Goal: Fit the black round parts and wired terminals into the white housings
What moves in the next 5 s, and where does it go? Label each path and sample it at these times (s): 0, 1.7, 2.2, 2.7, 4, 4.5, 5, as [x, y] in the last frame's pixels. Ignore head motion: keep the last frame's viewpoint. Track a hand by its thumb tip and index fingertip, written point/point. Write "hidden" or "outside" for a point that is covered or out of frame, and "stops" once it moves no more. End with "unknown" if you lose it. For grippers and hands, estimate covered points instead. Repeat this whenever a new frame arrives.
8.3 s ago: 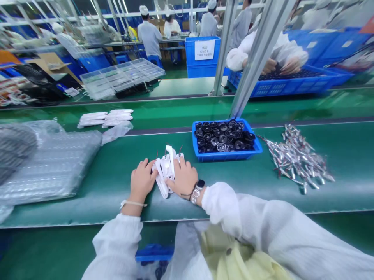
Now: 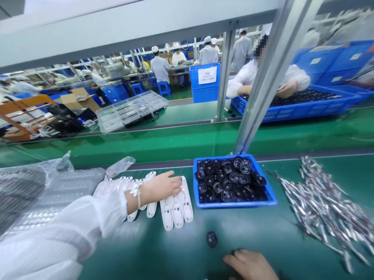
white plastic housing: [186, 202] hidden [241, 258] outside [261, 264] outside outside
wired metal terminal: hidden hidden [309, 167] outside [277, 234] [219, 243] [191, 242]
right hand: outside/[224, 266] [277, 167]/[278, 165] [324, 173]/[317, 170] outside [285, 240]/[280, 234] [238, 247]/[223, 229] [216, 237]/[212, 237]

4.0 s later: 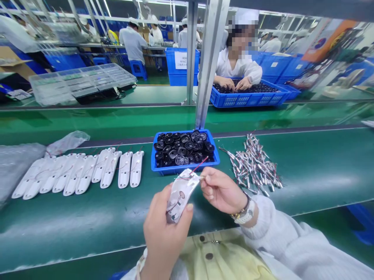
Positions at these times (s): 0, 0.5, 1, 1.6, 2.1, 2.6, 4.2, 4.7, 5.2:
white plastic housing: [181, 194] [149, 235] [120, 242] [128, 224] [151, 221] [159, 223] hidden [241, 107] [241, 107]
black round cap: hidden hidden [164, 204] [164, 197] [168, 185] [167, 187] hidden hidden hidden
wired metal terminal: [202, 177] [160, 196] [139, 203] [153, 189] hidden hidden hidden hidden hidden
left hand: [189, 204]/[177, 186] [153, 218]/[171, 216] [133, 225]/[145, 213] [145, 209]/[160, 199] [160, 209]/[172, 209] [164, 210]/[177, 220] unknown
right hand: [205, 179]/[205, 178] [174, 194]/[163, 183] [168, 200]/[166, 202] [163, 202]/[166, 193] [168, 187]/[168, 184] [167, 188]/[167, 183] unknown

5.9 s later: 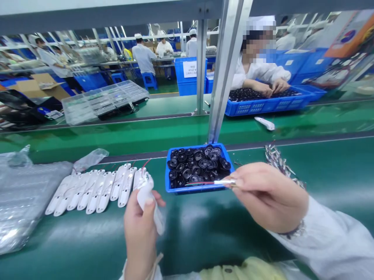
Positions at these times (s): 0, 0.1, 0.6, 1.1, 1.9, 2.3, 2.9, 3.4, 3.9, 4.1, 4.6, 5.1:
white plastic housing: [148, 199] [158, 222] [167, 236] [170, 235] [173, 205] [181, 228] [165, 235] [161, 240] [185, 241] [187, 241] [190, 242] [190, 241]
black round cap: hidden hidden hidden hidden hidden hidden [176, 165] [179, 187] [185, 195] [192, 195] [200, 185] [194, 195]
wired metal terminal: [224, 183] [214, 191] [200, 213] [197, 201] [195, 187] [187, 189] [174, 193] [163, 197] [176, 196] [181, 195] [193, 195] hidden
left hand: [150, 196]/[153, 191] [147, 214]/[162, 200] [157, 219]/[178, 208] [160, 219]/[176, 205] [183, 207]/[173, 196] [174, 209]/[193, 227] [160, 212]/[173, 208] [157, 213]/[175, 207] [179, 213]/[194, 211] [181, 211]/[195, 212] [184, 206]/[203, 209] [186, 207]/[202, 209]
right hand: [238, 187]/[237, 194] [230, 193]/[227, 205] [217, 221]/[208, 240] [213, 203]/[206, 211] [200, 185]/[204, 188] [181, 199]/[174, 203] [178, 166]/[175, 164] [181, 193]/[166, 179] [192, 196]/[175, 190] [197, 198]/[187, 191] [201, 187]/[197, 184] [197, 191]/[191, 193]

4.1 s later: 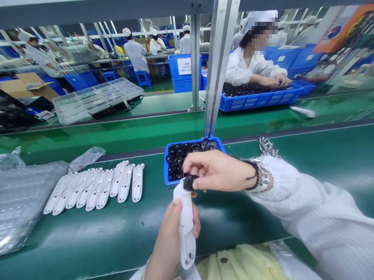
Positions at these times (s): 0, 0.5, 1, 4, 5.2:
white plastic housing: [186, 223] [190, 221] [190, 221] [260, 113] [260, 113]
white plastic housing: [138, 182] [138, 182] [138, 182] [178, 205] [187, 198]
black round cap: [189, 183] [197, 173] [192, 182] hidden hidden
wired metal terminal: [179, 185] [191, 184] hidden hidden hidden
left hand: [180, 200]/[193, 201] [182, 194]/[201, 196] [185, 196]/[200, 197] [171, 199]/[189, 186] [187, 192]/[195, 197]
right hand: [194, 185]/[185, 179] [198, 173]/[194, 172] [195, 179]/[188, 181] unknown

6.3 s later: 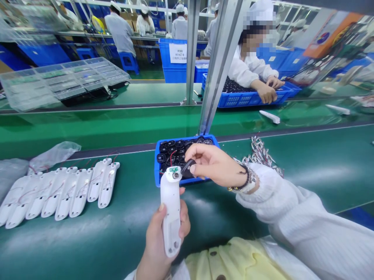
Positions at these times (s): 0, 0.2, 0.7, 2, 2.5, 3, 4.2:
white plastic housing: [171, 211] [176, 217] [178, 214] [235, 113] [242, 116] stops
white plastic housing: [108, 184] [108, 184] [108, 184] [108, 184] [108, 184] [113, 178] [166, 227]
black round cap: [188, 168] [184, 174] [180, 174] hidden hidden hidden hidden
wired metal terminal: hidden hidden hidden hidden hidden [252, 150] [209, 187]
left hand: [166, 203]/[182, 191] [169, 205]/[184, 194] [174, 203]/[181, 205] unknown
right hand: [189, 172]/[188, 165] [183, 175]/[187, 170] [179, 172]/[179, 169] [235, 123]/[240, 123] [246, 158]/[242, 161] [253, 150]/[255, 151] [219, 191]/[229, 207]

